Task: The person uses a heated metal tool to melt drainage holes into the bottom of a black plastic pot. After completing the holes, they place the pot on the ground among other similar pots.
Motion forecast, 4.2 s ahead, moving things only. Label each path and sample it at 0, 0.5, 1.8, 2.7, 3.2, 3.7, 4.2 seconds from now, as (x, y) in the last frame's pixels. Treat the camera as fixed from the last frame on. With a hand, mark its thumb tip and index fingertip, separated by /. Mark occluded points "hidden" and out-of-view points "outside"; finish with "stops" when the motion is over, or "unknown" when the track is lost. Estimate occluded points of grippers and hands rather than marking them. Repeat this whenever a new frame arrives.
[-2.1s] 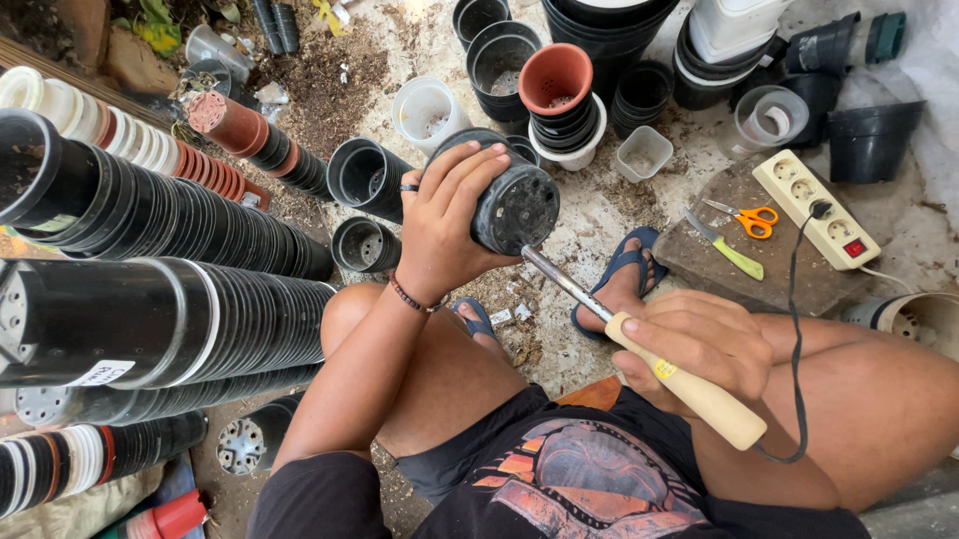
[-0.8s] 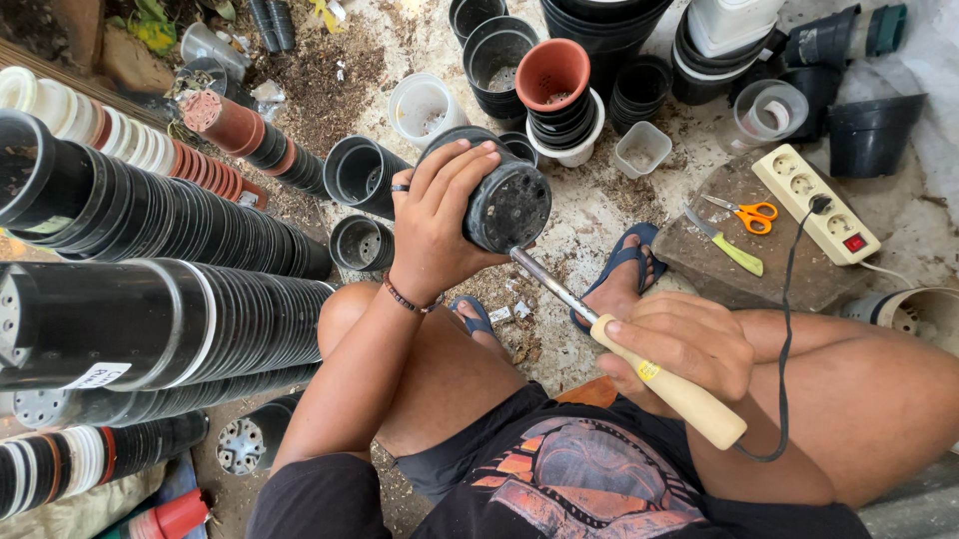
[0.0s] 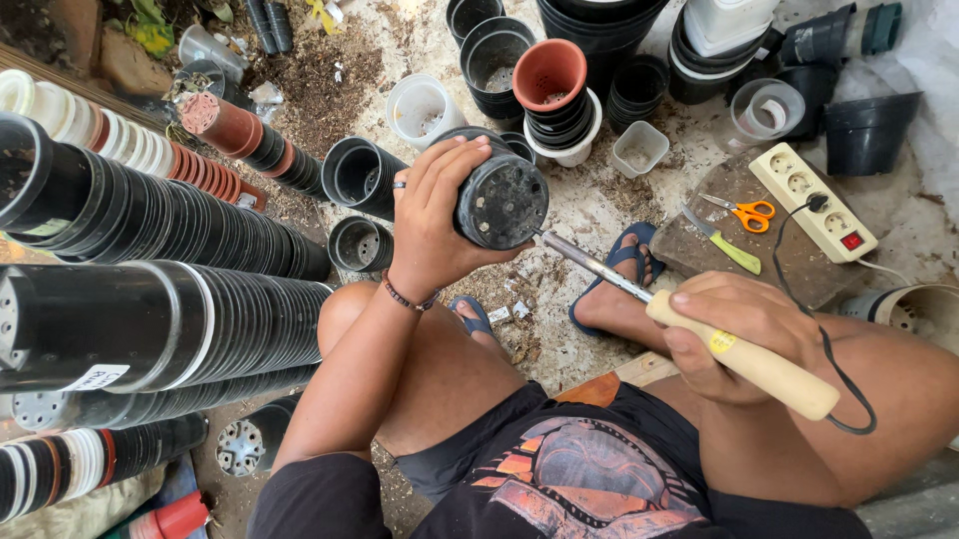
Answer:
soldering iron with wooden handle: (680, 320) (666, 323) (650, 324) (656, 315) (659, 318) (654, 317) (690, 311)
left hand: (523, 237)/(484, 150) (524, 238)/(486, 153) (523, 235)/(495, 152) (532, 233)/(504, 152) (528, 233)/(499, 151) (532, 233)/(497, 151) (534, 238)/(490, 151)
right hand: (674, 319)/(687, 292) (649, 325)/(664, 298) (627, 327)/(640, 297) (638, 313)/(656, 291) (642, 316)/(655, 294) (634, 317)/(651, 295) (685, 306)/(701, 286)

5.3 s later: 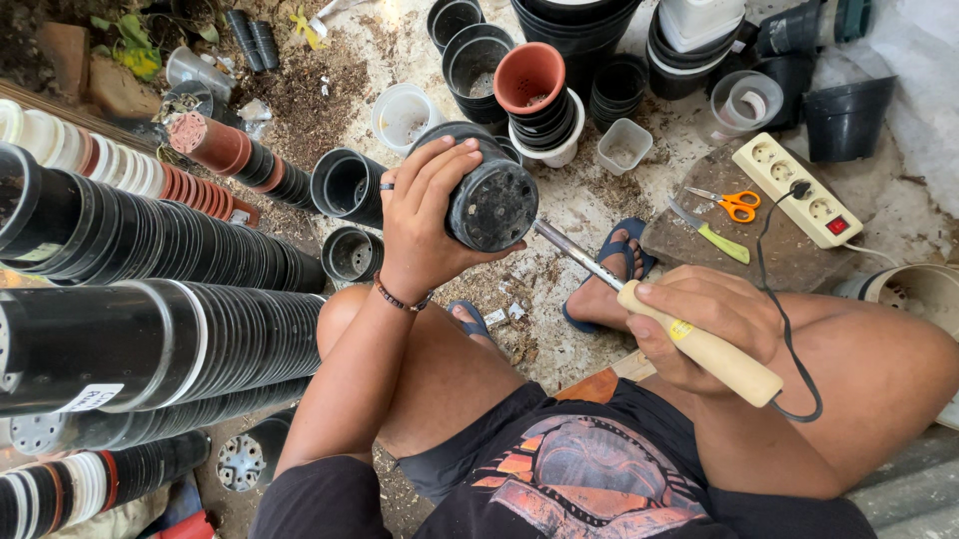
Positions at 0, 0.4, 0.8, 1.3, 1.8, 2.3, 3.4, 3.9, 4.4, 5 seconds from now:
black plastic pot with melted holes: (479, 192) (481, 192) (483, 192) (486, 193) (484, 193) (487, 199) (471, 195) (461, 195) stops
soldering iron with wooden handle: (652, 310) (650, 313) (653, 311) (658, 306) (657, 297) (654, 300) (647, 290) (635, 291) (637, 297) (659, 292)
left hand: (520, 238)/(475, 159) (520, 238)/(480, 160) (521, 240)/(483, 160) (520, 239)/(487, 160) (523, 243)/(483, 162) (520, 246)/(486, 162) (516, 241)/(468, 164) (510, 238)/(450, 164) (509, 236)/(444, 160) (507, 239)/(435, 162)
right hand: (634, 312)/(648, 286) (630, 316)/(646, 289) (632, 311)/(646, 286) (643, 302)/(657, 278) (644, 290)/(660, 272) (640, 296)/(656, 278) (632, 288)/(650, 268) (618, 293)/(636, 272) (607, 307)/(632, 316) (665, 306)/(681, 275)

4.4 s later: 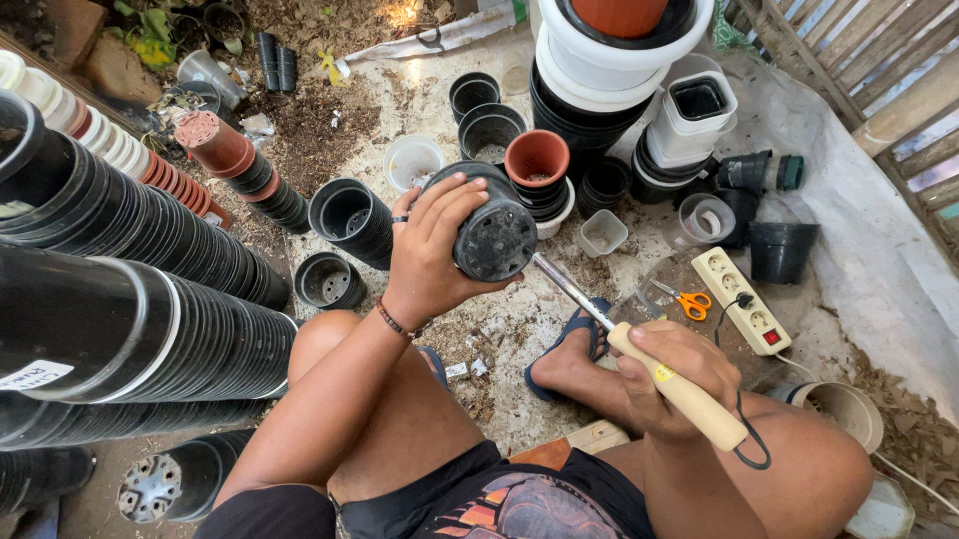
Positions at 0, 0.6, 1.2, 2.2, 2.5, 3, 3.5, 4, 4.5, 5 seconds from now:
black plastic pot with melted holes: (482, 228) (483, 229) (486, 231) (558, 266) (561, 274) (522, 314) (515, 322) (522, 321) (552, 308) (538, 309)
soldering iron with wooden handle: (634, 347) (649, 349) (617, 364) (619, 229) (644, 232) (600, 247) (591, 255) (596, 253) (628, 249) (603, 264)
left hand: (517, 277)/(482, 196) (516, 279)/(476, 196) (509, 277)/(485, 199) (566, 318)/(547, 217) (487, 249)/(485, 218) (528, 335)/(538, 289) (536, 350)/(544, 290) (536, 345)/(542, 297) (469, 281)/(470, 273) (471, 271)/(476, 269)
right hand: (602, 353)/(630, 361) (653, 362)/(668, 338) (612, 373)/(625, 347) (578, 331)/(624, 240) (593, 321)/(648, 242) (574, 359)/(605, 264) (563, 371)/(597, 275) (577, 359)/(603, 268) (578, 365)/(632, 271) (544, 377)/(602, 296)

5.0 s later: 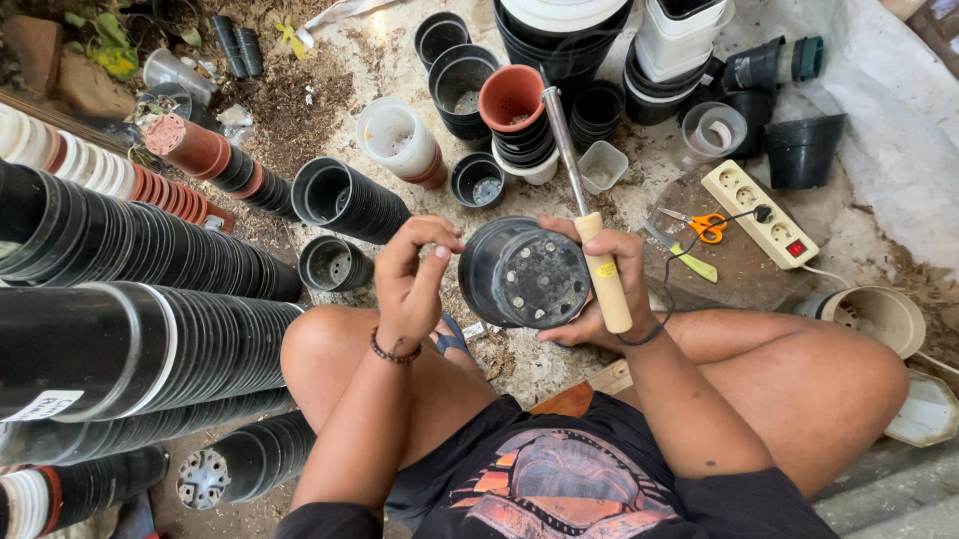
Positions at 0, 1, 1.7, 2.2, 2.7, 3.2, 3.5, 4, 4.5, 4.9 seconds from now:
black plastic pot with melted holes: (524, 274) (510, 290) (476, 247) (492, 246) (503, 240) (272, 181) (322, 205) (334, 191) (360, 181) (364, 211)
soldering iron with wooden handle: (586, 214) (553, 232) (626, 182) (578, 209) (600, 204) (655, 197) (675, 214) (703, 238) (727, 258) (663, 217)
left hand: (446, 247)/(453, 244) (522, 333)/(515, 283) (406, 206)/(472, 204) (424, 207)/(486, 206) (450, 237)/(450, 223) (235, 180)/(231, 182) (298, 210)/(293, 209) (340, 190)/(295, 186) (344, 190)/(330, 182) (341, 208)/(329, 204)
right hand: (542, 342)/(588, 250) (524, 357)/(559, 272) (612, 221)/(630, 194) (547, 256)/(578, 221) (566, 241)/(596, 217) (682, 211)/(665, 200) (904, 184)/(868, 168) outside (754, 222)/(716, 241) (762, 241)/(727, 248)

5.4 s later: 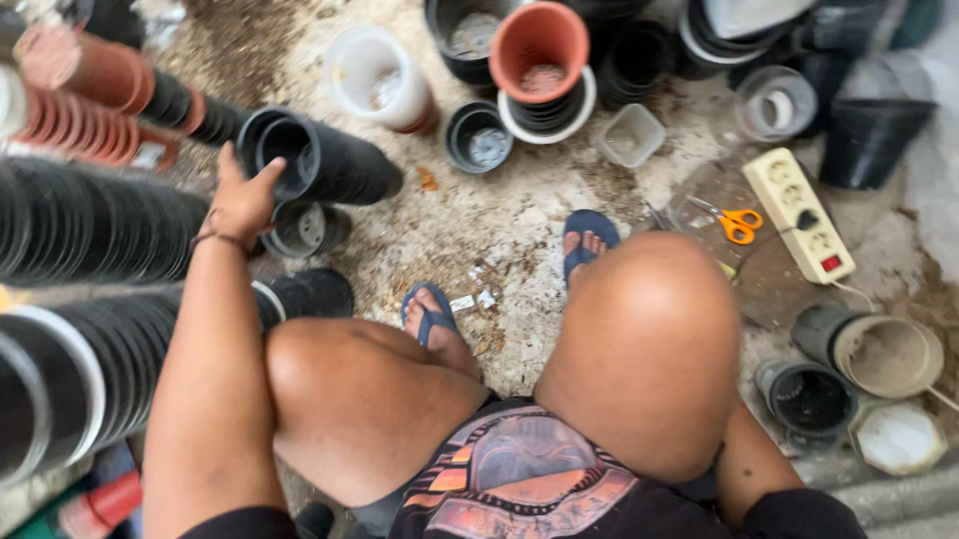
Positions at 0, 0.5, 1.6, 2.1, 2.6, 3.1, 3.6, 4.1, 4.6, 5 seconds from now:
dirty dark grey plastic pot: (114, 502) (114, 502) (114, 502) outside outside outside outside outside outside outside
black plastic pot with wide rim: hidden hidden hidden (191, 498) outside outside outside (225, 530) (226, 525) (222, 537)
left hand: (281, 162)/(227, 143) (225, 166)/(227, 158) (248, 474)/(198, 526) (179, 503)/(154, 528) outside outside/(210, 504) outside outside outside outside
right hand: (743, 275)/(710, 278) (697, 201)/(693, 208) unknown

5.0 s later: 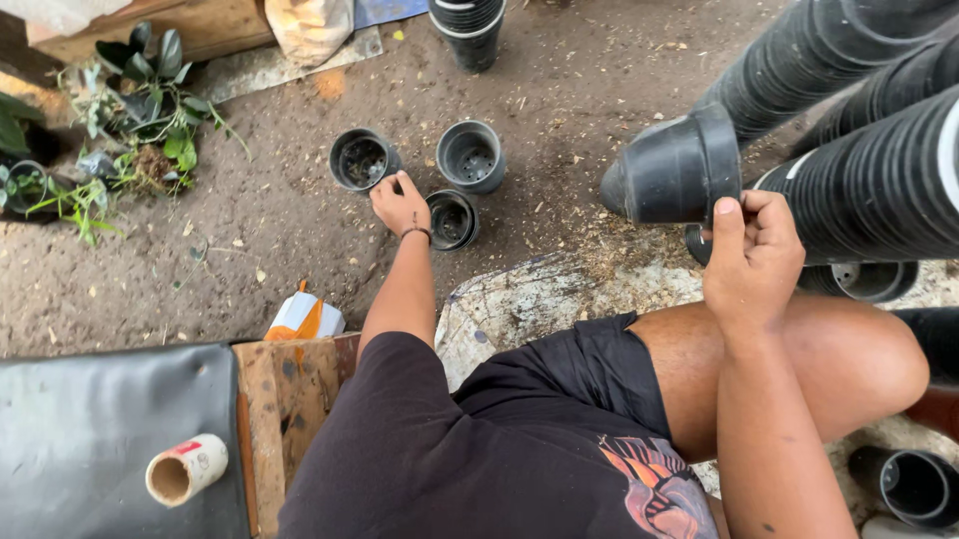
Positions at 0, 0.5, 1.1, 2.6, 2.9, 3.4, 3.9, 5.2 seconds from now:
dirty dark grey plastic pot: (363, 160) (340, 175) stops
black plastic pot with wide rim: (682, 169) (668, 183) (533, 97) (442, 139) (444, 141) (449, 138) (444, 137) (926, 199)
left hand: (398, 163)/(396, 170) (565, 162)/(568, 128) (554, 153)/(491, 80) (459, 152)/(454, 141) (468, 172)/(462, 153) (472, 185)/(464, 154) (473, 177)/(459, 152) (874, 243)/(890, 230)
right hand: (729, 199)/(727, 205) (714, 214)/(724, 209) (709, 230)/(735, 198) (723, 215)/(741, 194) (726, 214)/(743, 193) (730, 212)/(746, 192) (723, 217)/(740, 196) outside

